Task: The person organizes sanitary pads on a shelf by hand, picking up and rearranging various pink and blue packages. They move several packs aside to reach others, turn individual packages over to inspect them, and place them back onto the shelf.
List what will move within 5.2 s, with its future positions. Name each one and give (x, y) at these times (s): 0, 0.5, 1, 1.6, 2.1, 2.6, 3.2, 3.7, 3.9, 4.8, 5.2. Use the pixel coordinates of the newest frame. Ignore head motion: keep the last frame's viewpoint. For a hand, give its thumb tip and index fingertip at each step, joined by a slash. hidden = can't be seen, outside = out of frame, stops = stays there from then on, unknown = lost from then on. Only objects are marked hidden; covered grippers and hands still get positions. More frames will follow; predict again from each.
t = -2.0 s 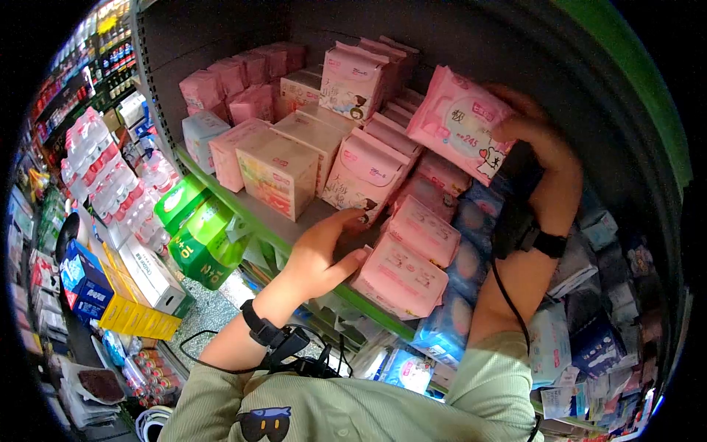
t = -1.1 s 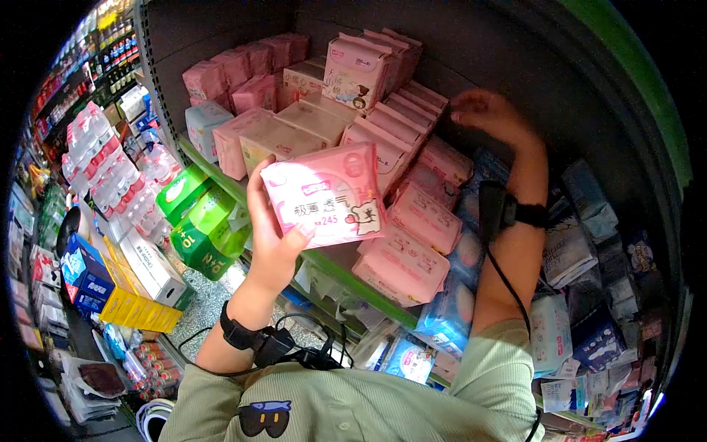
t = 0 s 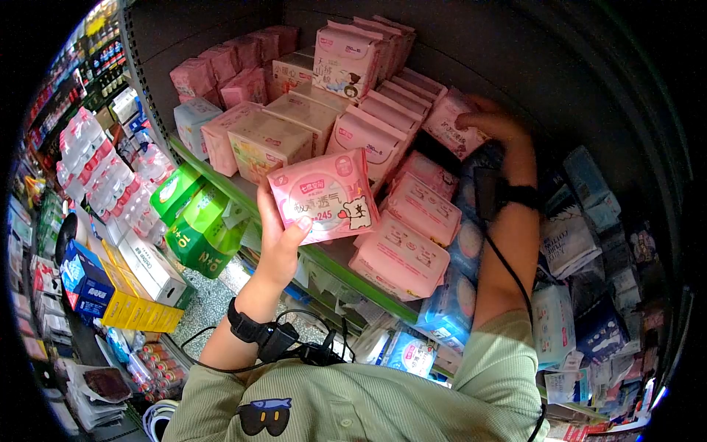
pink 245 pad pack with cartoon bear: (324, 197) (324, 198) (279, 216) (212, 204) (205, 201) (209, 199) (208, 197) (213, 195) (214, 199) (216, 210) (210, 208)
pink soft pad pack: (455, 125) (445, 138) stops
pink soft pad pack: (430, 175) (430, 175) (430, 175) (425, 173) (439, 162) (431, 159) (441, 142) (483, 110) (475, 109) (462, 109) (462, 106)
left hand: (305, 219)/(276, 171) (305, 219)/(276, 170) (255, 240)/(238, 175) (174, 224)/(192, 164) (165, 219)/(185, 167) (169, 217)/(188, 163) (171, 215)/(186, 162) (176, 211)/(191, 159) (179, 216)/(190, 164) (180, 227)/(191, 173) (176, 225)/(185, 174)
right hand: (457, 127)/(457, 102) (447, 141)/(455, 117) (486, 79)/(488, 75) (437, 194)/(430, 169) (442, 144)/(438, 131) (428, 145)/(436, 127) (436, 155)/(449, 113) (496, 124)/(511, 93) (488, 117)/(493, 94) (473, 109)/(485, 92) (483, 110)/(498, 88)

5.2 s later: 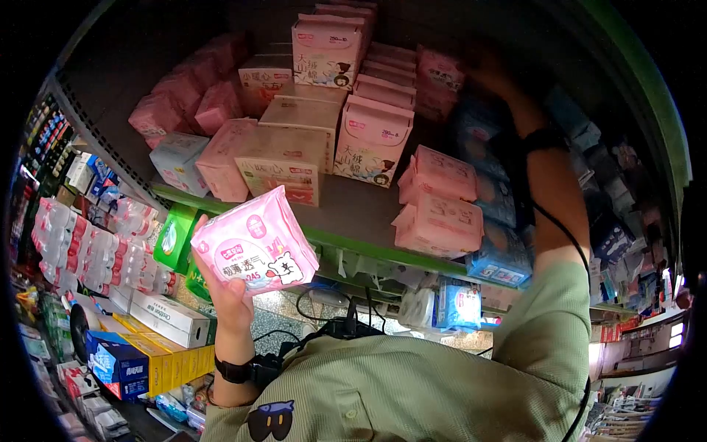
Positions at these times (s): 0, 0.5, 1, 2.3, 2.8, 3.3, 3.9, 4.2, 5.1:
pink 245 pad pack with cartoon bear: (255, 244) (277, 238) (271, 240) (269, 245) (271, 251) (360, 229) (448, 78) stops
light pink pad pack: (440, 175) (436, 168) (426, 157) hidden hidden hidden hidden hidden hidden
light pink pad pack: (440, 224) (440, 224) (440, 224) (434, 151) (426, 142) stops
pale pink boxy cotton pad pack: (225, 158) (225, 158) (225, 158) (225, 158) (225, 158) (225, 158) (225, 158) (225, 158) (194, 193)
left hand: (235, 279)/(204, 219) (259, 271)/(228, 204) (250, 272)/(223, 209) (248, 271)/(225, 209) (248, 277)/(220, 216) (345, 269)/(302, 171) (228, 203)/(207, 182) (214, 204)/(188, 182) (186, 217)/(150, 187)
right hand: (458, 66)/(466, 43) (450, 179)/(442, 152) (441, 171)/(431, 132) (453, 164)/(435, 113) (430, 140)/(421, 98) (375, 263)/(365, 183) (456, 85)/(458, 61) (453, 85)/(456, 62) (420, 138)/(394, 98)

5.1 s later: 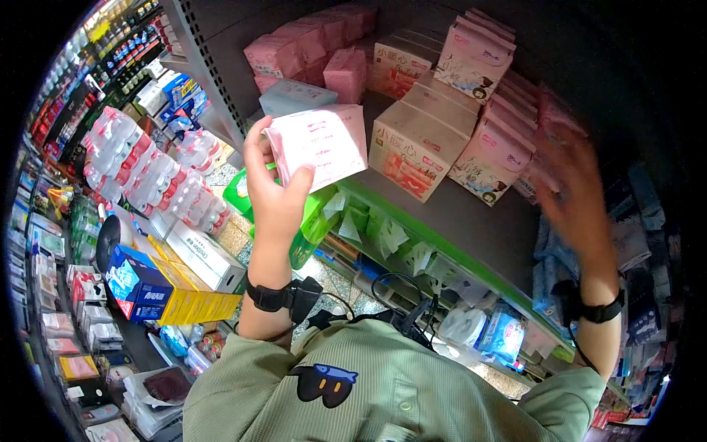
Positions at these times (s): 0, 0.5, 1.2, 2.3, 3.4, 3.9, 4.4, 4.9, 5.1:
pale pink boxy cotton pad pack: (318, 146) (339, 182) (587, 207) (531, 195) (533, 202) stops
bright pink pad pack with cartoon bear: (346, 73) (346, 73) (346, 73) (346, 73) (371, 75) (498, 224) (572, 135) (555, 141) (558, 144)
left hand: (304, 166)/(271, 122) (339, 227)/(293, 208) (455, 258)/(469, 246) (375, 221)/(380, 195) (336, 72)/(320, 40) (491, 244)/(477, 167) (447, 245)/(459, 209) (423, 239)/(436, 207) (430, 244)/(444, 210)
right hand: (546, 177)/(542, 136) (442, 228)/(431, 186) (600, 235)/(605, 173) (538, 215)/(545, 168) (571, 229)/(589, 185) (518, 264)/(538, 178) (585, 150)/(590, 116) (561, 149)/(568, 121) (566, 154)/(576, 118)

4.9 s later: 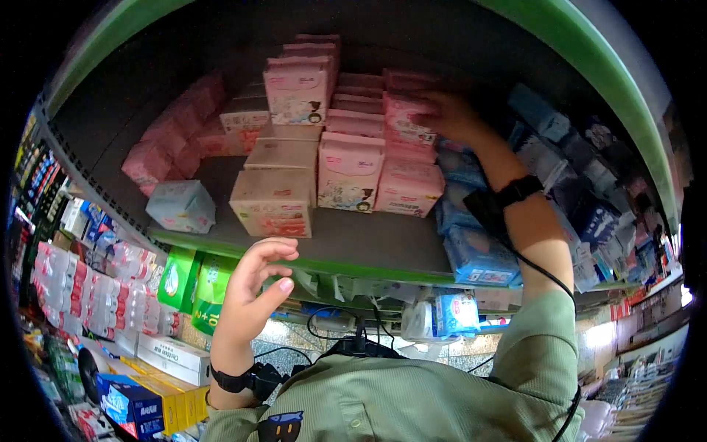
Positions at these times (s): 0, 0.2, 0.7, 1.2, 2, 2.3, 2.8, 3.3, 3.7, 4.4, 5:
blue 275 pad pack: (455, 314) (455, 314) (455, 314) (455, 314) (455, 314) (455, 314) (455, 314) (455, 314) (455, 314) (455, 314) (444, 342)
left hand: (288, 282)/(290, 250) (295, 283)/(297, 248) (293, 288)/(293, 255) outside/(290, 439) outside (549, 414)/(536, 418) (509, 322)/(510, 328) (484, 313)/(482, 317) (478, 321)/(477, 328) (430, 326)/(426, 317) (437, 358)/(430, 330)
right hand: (412, 124)/(412, 93) (415, 127)/(413, 87) (469, 130)/(471, 100) (587, 214)/(585, 209) (565, 281)/(570, 272) (589, 302)/(590, 294) (598, 315)/(598, 310) (593, 334)/(593, 329) (588, 335)/(588, 330) (503, 322)/(497, 311) (468, 363)/(470, 354)

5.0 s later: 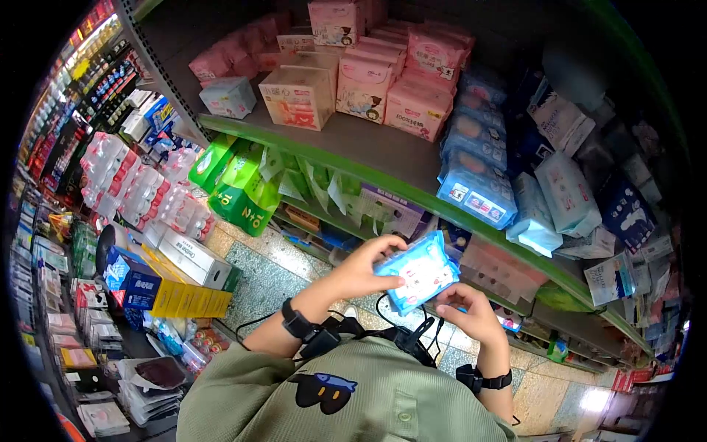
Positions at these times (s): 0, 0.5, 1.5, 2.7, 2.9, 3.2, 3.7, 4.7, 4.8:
blue 275 pad pack: (418, 273) (365, 243) (324, 191) (392, 123) (392, 119) (394, 121) (388, 117) stops
left hand: (402, 284)/(405, 250) (338, 243)/(341, 212) (300, 192)/(297, 168) (364, 131)/(377, 106) (365, 131)/(377, 104) (371, 134)/(380, 105) (363, 132)/(362, 107) (365, 155)/(363, 131) (363, 154)/(362, 130)
right hand: (437, 310)/(442, 302) (437, 297)/(439, 287) (445, 277)/(446, 272) (489, 56)/(486, 49) (463, 23)/(450, 28) (455, 24)/(442, 24) (488, 49)/(481, 31) (485, 75)/(484, 64) (483, 75)/(480, 63)

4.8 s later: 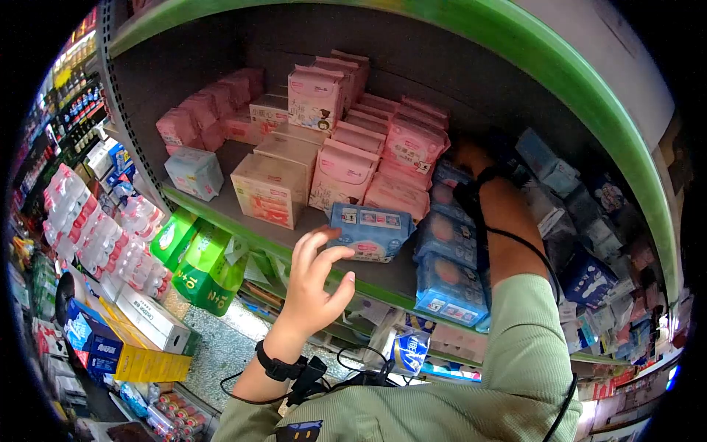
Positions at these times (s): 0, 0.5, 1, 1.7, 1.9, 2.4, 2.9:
blue soft pad pack: (452, 172) (459, 149) (460, 145) (452, 172) (454, 170) (449, 170) (455, 164)
left hand: (346, 276)/(347, 253) (332, 269)/(331, 249) (328, 267)/(327, 249) (330, 270)/(330, 250) (326, 272)/(327, 252) (324, 278)/(327, 258) (337, 284)/(337, 264)
right hand: (454, 158)/(451, 143) (465, 147)/(462, 128) (471, 143)/(469, 127) (457, 186)/(446, 158) (457, 181)/(451, 151) (455, 186)/(445, 153) (454, 222)/(442, 192)

